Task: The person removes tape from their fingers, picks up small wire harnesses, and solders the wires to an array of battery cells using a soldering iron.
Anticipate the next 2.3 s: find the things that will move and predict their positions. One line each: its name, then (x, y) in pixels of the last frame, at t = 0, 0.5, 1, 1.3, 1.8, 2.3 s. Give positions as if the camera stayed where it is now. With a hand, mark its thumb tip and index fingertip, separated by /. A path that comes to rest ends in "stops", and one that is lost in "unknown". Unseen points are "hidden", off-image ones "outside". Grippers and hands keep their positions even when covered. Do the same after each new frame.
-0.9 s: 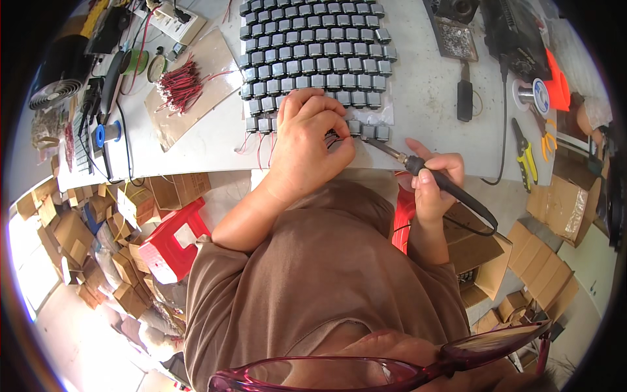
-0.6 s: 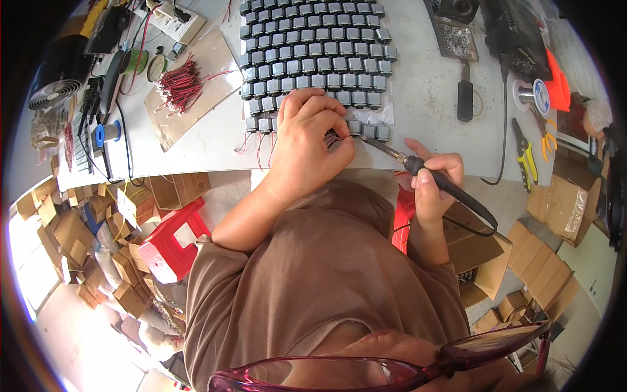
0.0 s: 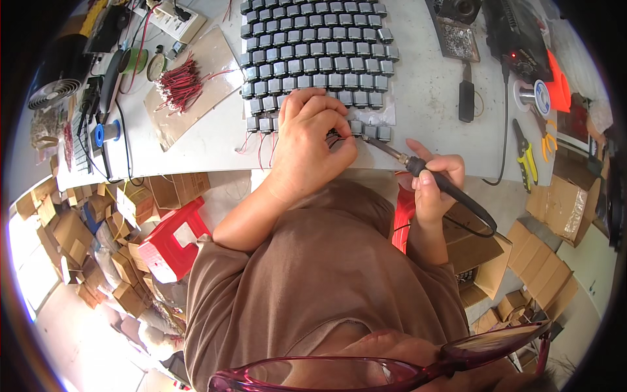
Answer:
black-handled soldering iron: (430, 174) (436, 171) (439, 160) (448, 158) (444, 148) (445, 155)
small red and black wire harness: (220, 73) (220, 73) (220, 73) (220, 73) (235, 67) (266, 88)
left hand: (343, 138)/(342, 135) (343, 139)/(343, 134) (344, 148)/(340, 137) (210, 101)/(207, 96) (227, 75)/(228, 68) (254, 91)/(270, 76)
right hand: (424, 168)/(436, 164) (434, 166)/(443, 162) (441, 158)/(451, 152) (458, 159)/(458, 157) (455, 151)/(455, 145) (453, 154)/(456, 150)

